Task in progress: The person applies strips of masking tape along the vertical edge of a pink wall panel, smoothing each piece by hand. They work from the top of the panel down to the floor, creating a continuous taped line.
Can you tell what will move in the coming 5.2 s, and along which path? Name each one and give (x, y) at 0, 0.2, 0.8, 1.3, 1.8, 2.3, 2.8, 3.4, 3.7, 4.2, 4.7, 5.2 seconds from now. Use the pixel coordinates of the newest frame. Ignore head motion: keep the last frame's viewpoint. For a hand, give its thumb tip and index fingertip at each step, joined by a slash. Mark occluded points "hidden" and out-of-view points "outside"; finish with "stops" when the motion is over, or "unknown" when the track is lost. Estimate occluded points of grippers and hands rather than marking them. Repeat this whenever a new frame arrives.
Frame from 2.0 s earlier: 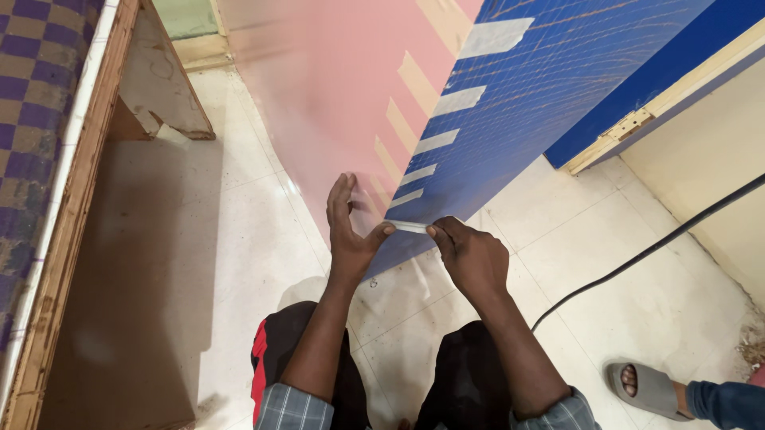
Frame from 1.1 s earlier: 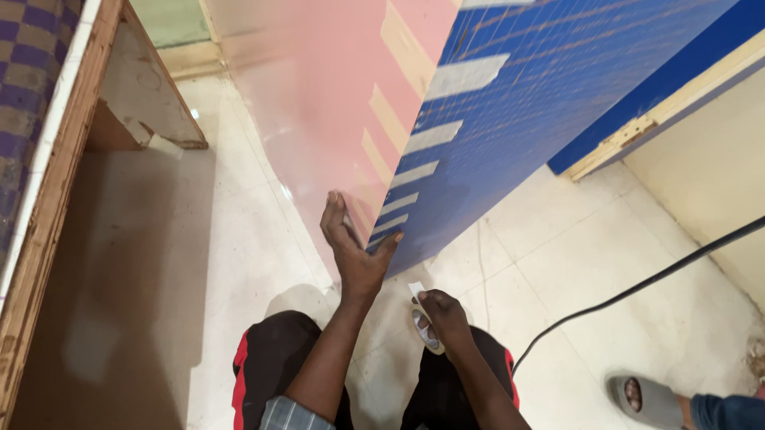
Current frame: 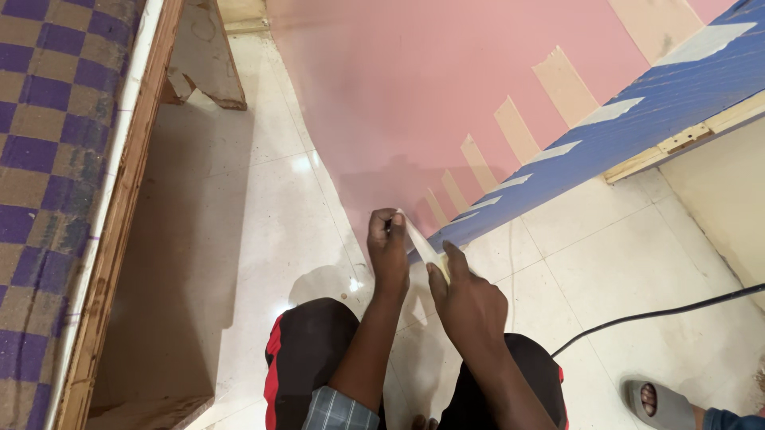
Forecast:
masking tape roll: (452, 272) (474, 275) (477, 263) (481, 239) (471, 232) (443, 248) (449, 288) (478, 244) (478, 223) (467, 224) stops
left hand: (400, 215)/(402, 215) (410, 216)/(411, 215) (411, 209)/(379, 192) (414, 228)/(379, 178) (425, 231)/(374, 185) (432, 228)/(369, 190) (403, 232)/(379, 194) (356, 194)/(359, 198) (357, 222)/(364, 224) (346, 233)/(355, 236) (340, 242)/(346, 248) (344, 238)/(354, 242)
right hand: (431, 268)/(446, 245) (440, 268)/(450, 252) (445, 259)/(453, 247) (441, 234)/(453, 233) (437, 230)/(448, 227) (440, 232)/(430, 237) (442, 285)/(445, 275) (468, 239)/(490, 225) (444, 221)/(484, 210) (435, 219)/(478, 208) (433, 215)/(475, 204) (443, 216)/(477, 207)

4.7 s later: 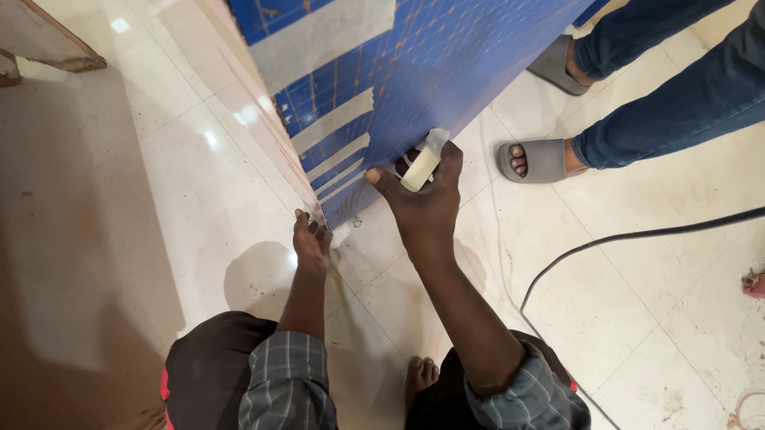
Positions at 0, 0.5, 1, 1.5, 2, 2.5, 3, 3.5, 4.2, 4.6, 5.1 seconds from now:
masking tape roll: (418, 167) (427, 164) (386, 258) (387, 256) (385, 246) (379, 253) (384, 248) (399, 249) (399, 241) (407, 231) (412, 221)
left hand: (296, 212)/(308, 214) (299, 207)/(315, 205) (348, 246)/(341, 238) (348, 225)/(330, 212) (353, 225)/(336, 210) (361, 241)/(365, 236) (360, 234)/(360, 235) (360, 232)/(355, 226) (349, 218)/(351, 216) (348, 215)/(347, 214) (356, 222)/(348, 214)
right hand: (369, 172)/(427, 139) (385, 168)/(433, 142) (379, 261)/(376, 250) (379, 257)/(381, 246) (379, 251)/(382, 237) (372, 255)/(373, 244) (368, 249)/(380, 233) (386, 251)/(392, 243) (383, 243)/(392, 238) (387, 235)/(394, 231) (390, 226)/(398, 224)

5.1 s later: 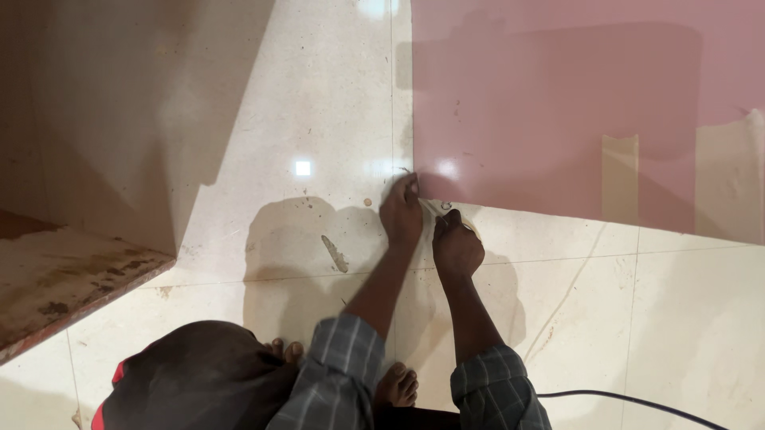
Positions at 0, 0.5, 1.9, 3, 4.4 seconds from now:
masking tape roll: (464, 231) (465, 219) (493, 247) (438, 253) (458, 238)
left hand: (412, 188)/(411, 174) (427, 197)/(415, 176) (432, 204)/(416, 163) (423, 231)/(424, 219) (433, 183)/(432, 180)
right hand: (440, 218)/(448, 221) (442, 207)/(451, 213) (523, 227)/(514, 223) (433, 248)/(434, 243) (435, 234)/(447, 223)

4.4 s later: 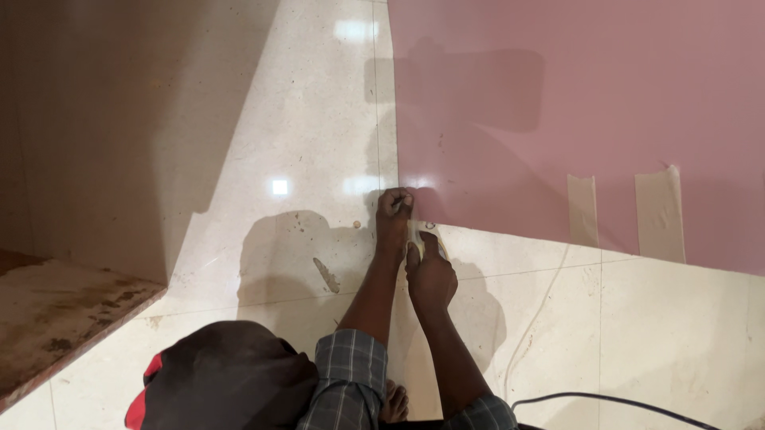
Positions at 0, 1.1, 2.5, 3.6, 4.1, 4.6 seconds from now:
masking tape roll: (433, 250) (469, 244) (433, 263) (424, 255) (450, 255) (472, 251)
left hand: (410, 199)/(408, 196) (414, 243)/(403, 203) (437, 221)/(405, 183) (410, 207)/(408, 204) (409, 203)/(402, 194) (423, 238)/(397, 193)
right hand: (411, 246)/(423, 236) (438, 229)/(445, 231) (454, 242)/(444, 236) (411, 247)/(422, 239) (422, 243)/(429, 241) (436, 234)/(446, 233)

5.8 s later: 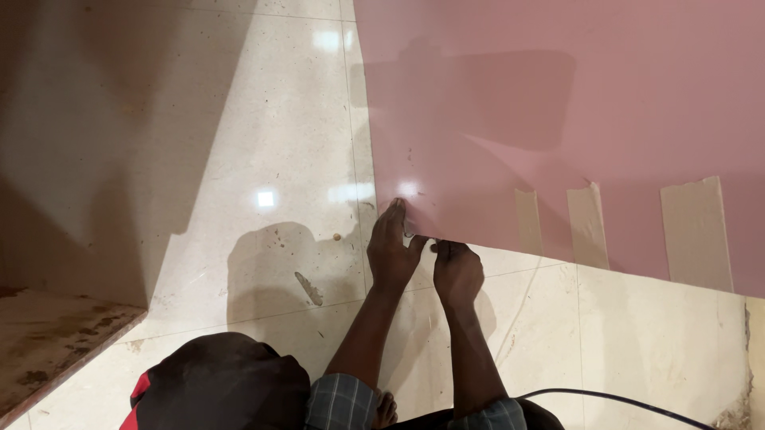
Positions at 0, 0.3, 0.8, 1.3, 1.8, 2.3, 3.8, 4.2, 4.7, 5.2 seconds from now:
masking tape roll: (445, 261) (440, 262) (443, 294) (419, 299) (433, 295) (460, 291) (420, 277) (433, 306) (417, 307) (403, 311)
left hand: (427, 229)/(401, 200) (433, 231)/(403, 200) (427, 251)/(391, 205) (420, 280)/(421, 269) (415, 221)/(413, 217) (416, 218)/(409, 204) (422, 249)/(388, 205) (418, 256)/(383, 200) (394, 267)/(385, 216) (395, 282)/(391, 275)
right hand: (446, 241)/(441, 248) (468, 243)/(455, 239) (439, 284)/(438, 271) (417, 297)/(412, 278) (420, 286)/(432, 274) (429, 279)/(438, 272) (442, 250)/(431, 251) (446, 280)/(441, 277) (408, 304)/(417, 284) (390, 308)/(401, 277)

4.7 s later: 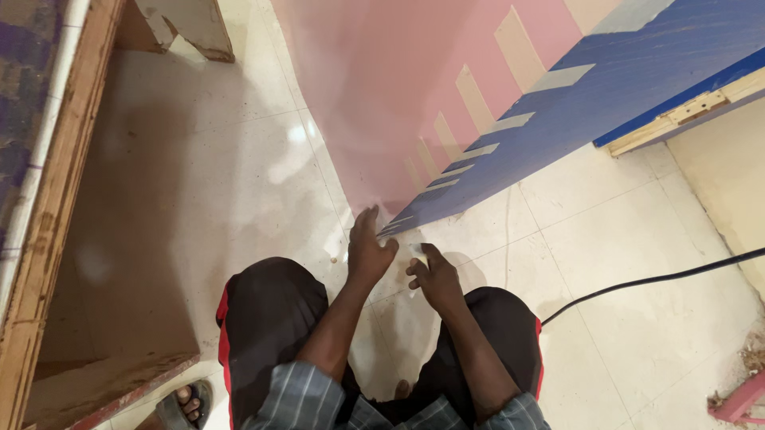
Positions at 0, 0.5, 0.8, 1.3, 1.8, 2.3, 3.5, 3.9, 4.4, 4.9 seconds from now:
masking tape roll: (422, 264) (406, 257) (414, 251) (440, 246) (443, 246) (455, 228) (432, 257) (422, 247) (461, 248) (469, 239)
left hand: (396, 242)/(377, 207) (395, 241)/(391, 238) (383, 206)/(382, 203) (389, 197)/(388, 196) (384, 190)/(359, 177) (405, 222)/(378, 197) (410, 247)/(404, 230) (406, 222)/(403, 221) (398, 196)/(396, 194) (396, 188)/(374, 168)
right hand: (413, 261)/(417, 249) (395, 254)/(399, 238) (400, 247)/(411, 229) (407, 243)/(415, 229) (415, 239)/(420, 234) (423, 225)/(433, 227) (426, 253)/(424, 245) (406, 238)/(414, 227) (429, 243)/(436, 232) (434, 233)/(442, 232)

